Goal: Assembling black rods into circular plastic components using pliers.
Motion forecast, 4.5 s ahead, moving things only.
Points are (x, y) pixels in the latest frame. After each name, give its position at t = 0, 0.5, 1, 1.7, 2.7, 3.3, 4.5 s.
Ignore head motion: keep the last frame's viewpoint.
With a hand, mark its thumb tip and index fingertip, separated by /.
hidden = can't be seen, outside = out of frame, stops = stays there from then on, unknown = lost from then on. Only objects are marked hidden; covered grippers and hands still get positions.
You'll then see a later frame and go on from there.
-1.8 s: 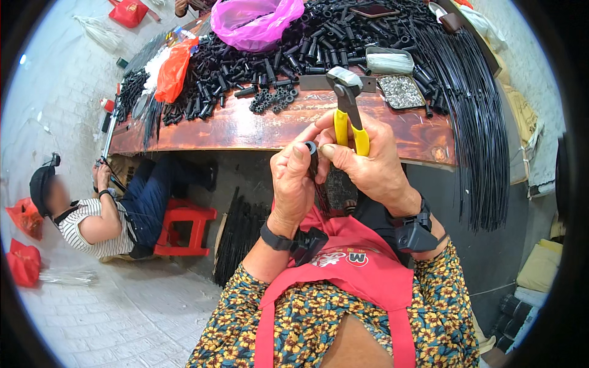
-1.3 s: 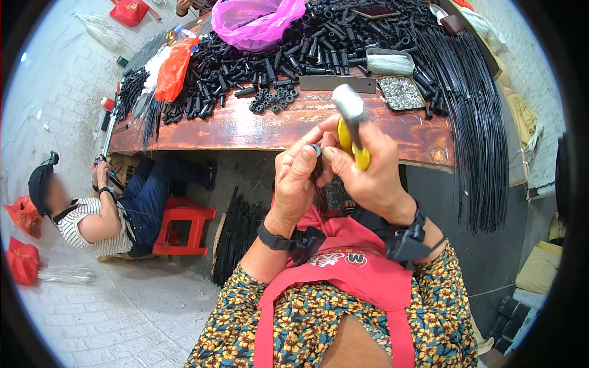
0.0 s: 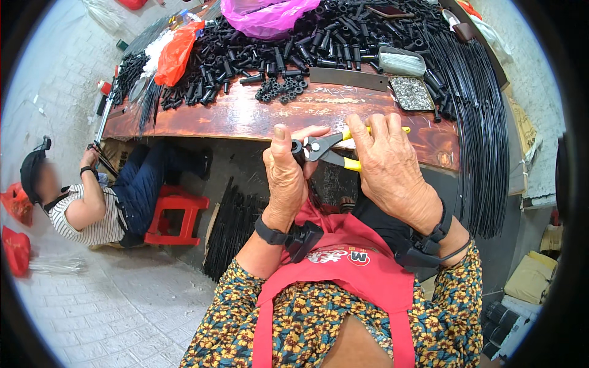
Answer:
yellow-handled pliers: (342, 150) (339, 150) (341, 152) (379, 113) (379, 117) (379, 117) (386, 119)
black rod assembly with circular plastic hub: (303, 167) (298, 167) (298, 170) (149, 187) hidden hidden hidden
left hand: (272, 125)/(322, 133) (268, 124)/(318, 131) (266, 125)/(322, 139) (46, 188)/(70, 157) (213, 186)/(208, 172) (312, 186)/(315, 174) (391, 172)/(399, 161)
right hand: (368, 156)/(355, 120) (360, 151)/(357, 137) (363, 160)/(365, 149) (373, 127)/(390, 110) (482, 146)/(485, 148) (479, 120)/(484, 129) (499, 136)/(499, 138)

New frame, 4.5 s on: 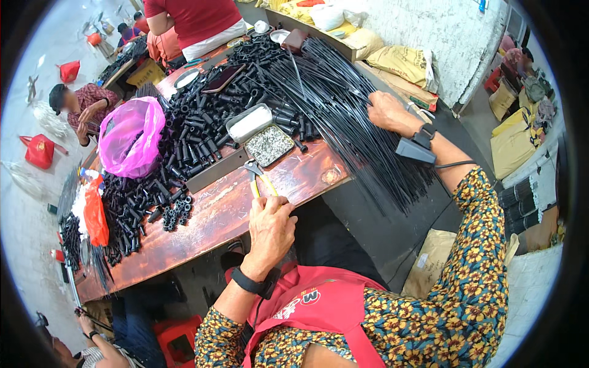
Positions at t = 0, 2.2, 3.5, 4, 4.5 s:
bunch of loose black rods: hidden (250, 162) (179, 210) (168, 236) (187, 213)
right hand: (373, 105)/(375, 105) (261, 166)/(254, 177) (233, 208)/(231, 200) (285, 173)/(275, 163) (233, 240)/(233, 232)

